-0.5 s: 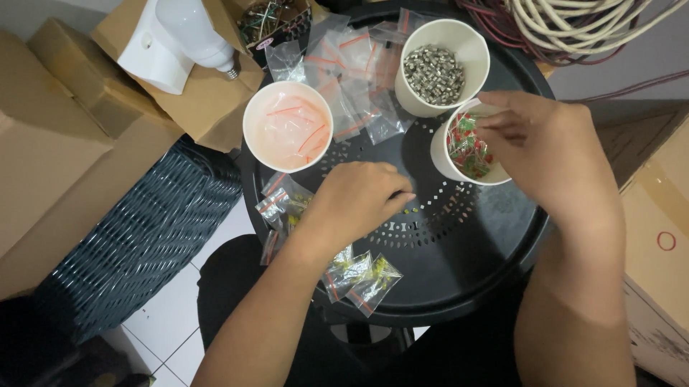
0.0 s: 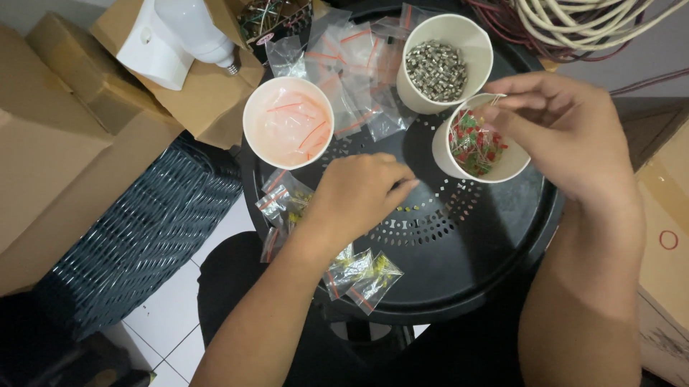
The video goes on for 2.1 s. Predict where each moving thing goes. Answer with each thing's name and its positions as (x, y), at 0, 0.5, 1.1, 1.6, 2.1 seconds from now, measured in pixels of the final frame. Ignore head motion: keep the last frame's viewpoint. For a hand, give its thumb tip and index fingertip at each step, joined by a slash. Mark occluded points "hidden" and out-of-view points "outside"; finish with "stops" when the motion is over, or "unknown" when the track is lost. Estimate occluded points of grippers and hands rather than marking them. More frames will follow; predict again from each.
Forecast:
small yellow LED with wire legs: (488, 103) (443, 144) (430, 177) (418, 204) hidden
left hand: (412, 182)/(410, 185) (437, 169)/(430, 136) (421, 177)/(434, 155) (379, 208)/(398, 214) (416, 211)/(435, 203)
right hand: (485, 112)/(486, 91) (456, 125)/(449, 121) (486, 93)/(472, 86) (480, 98)/(473, 87) (479, 96)/(470, 89)

